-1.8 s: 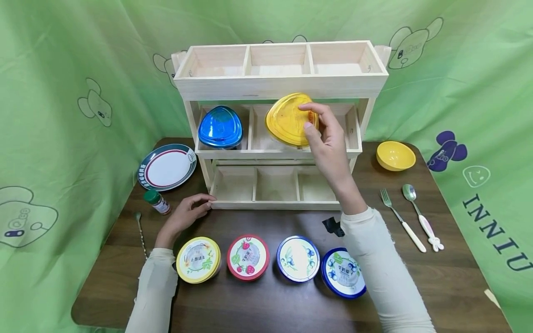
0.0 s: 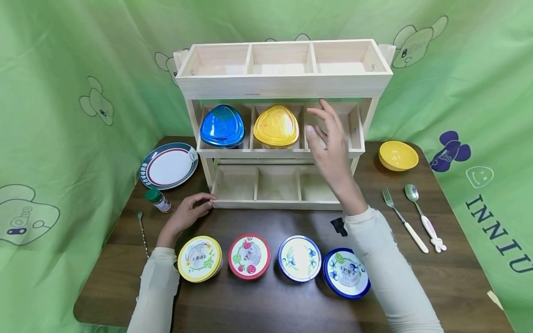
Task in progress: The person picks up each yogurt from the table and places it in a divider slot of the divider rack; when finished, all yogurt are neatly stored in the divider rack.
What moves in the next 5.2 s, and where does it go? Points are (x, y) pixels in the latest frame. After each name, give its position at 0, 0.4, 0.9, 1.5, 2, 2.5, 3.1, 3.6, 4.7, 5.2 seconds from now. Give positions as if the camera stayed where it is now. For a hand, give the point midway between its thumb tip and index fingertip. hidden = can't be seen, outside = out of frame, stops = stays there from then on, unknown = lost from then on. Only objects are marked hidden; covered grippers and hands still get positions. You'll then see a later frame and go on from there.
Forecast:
larger blueberry yogurt cup with round blue-rimmed lid: (347, 273) (347, 273) (347, 273) (347, 273) (347, 273) (347, 273) (347, 273) (347, 273) (361, 270) (395, 260)
right hand: (311, 117) (345, 122) (378, 135) (406, 155) (418, 181) (417, 213) (375, 248) (354, 259) (369, 257) (411, 252)

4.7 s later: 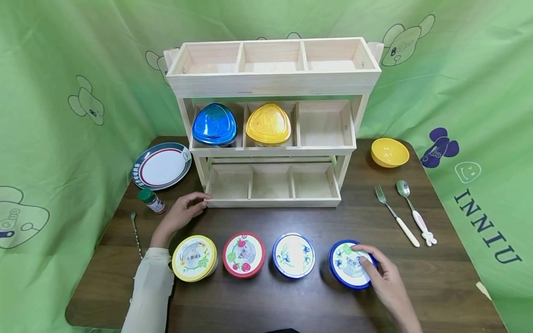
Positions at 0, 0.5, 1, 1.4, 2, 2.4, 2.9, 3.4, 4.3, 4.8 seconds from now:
larger blueberry yogurt cup with round blue-rimmed lid: (353, 265) (387, 254) (407, 231) (418, 215) (418, 180) (407, 171) (374, 161) (350, 141) (342, 118) (339, 119)
right hand: (361, 253) (402, 246) (426, 224) (438, 209) (441, 178) (427, 167) (393, 155) (368, 134) (359, 113) (356, 113)

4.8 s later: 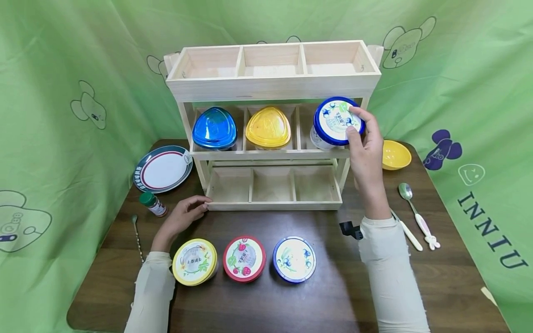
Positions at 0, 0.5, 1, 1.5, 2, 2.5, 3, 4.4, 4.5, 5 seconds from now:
larger blueberry yogurt cup with round blue-rimmed lid: (339, 121) (332, 123) (328, 126) stops
right hand: (356, 116) (347, 118) (353, 121) (396, 136) (405, 174) (395, 204) (360, 229) (300, 256) (300, 256) (308, 254)

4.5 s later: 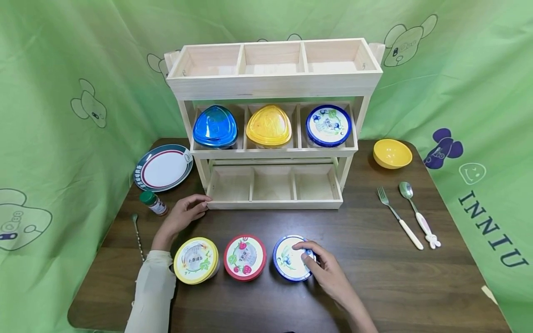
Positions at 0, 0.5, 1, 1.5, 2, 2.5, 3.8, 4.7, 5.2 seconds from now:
smaller blueberry yogurt cup with round blue-rimmed lid: (295, 258) (301, 258) (330, 244) (340, 213) (316, 196) (294, 189) (240, 182) (232, 179) (232, 178)
right hand: (301, 254) (309, 253) (340, 240) (353, 210) (330, 192) (308, 187) (250, 181) (240, 177) (239, 175)

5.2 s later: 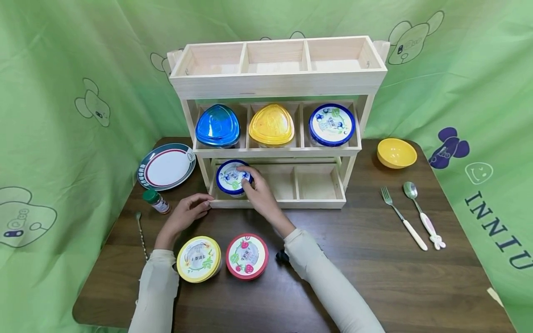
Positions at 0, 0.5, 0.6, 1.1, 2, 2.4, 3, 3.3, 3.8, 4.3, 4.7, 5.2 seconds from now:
strawberry yogurt cup with round red-rimmed lid: (247, 256) (247, 256) (247, 256) (247, 256) (247, 256) (247, 256) (247, 256) (242, 259) (241, 260) (265, 257) (314, 240) (349, 215)
right hand: (242, 174) (240, 179) (240, 180) (257, 174) (304, 197) (308, 218) (268, 245) (257, 247) (249, 258) (275, 254) (324, 240) (364, 217)

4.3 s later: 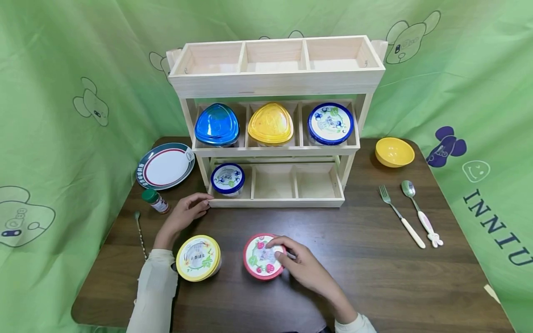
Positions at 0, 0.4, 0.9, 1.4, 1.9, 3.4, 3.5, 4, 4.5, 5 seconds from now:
strawberry yogurt cup with round red-rimmed lid: (265, 256) (313, 239) (348, 213) (337, 200) (315, 202) (276, 182) (276, 179) (273, 175) (269, 178) (269, 178)
right hand: (274, 253) (323, 238) (363, 215) (352, 201) (328, 202) (288, 181) (289, 178) (286, 175) (284, 178) (301, 176)

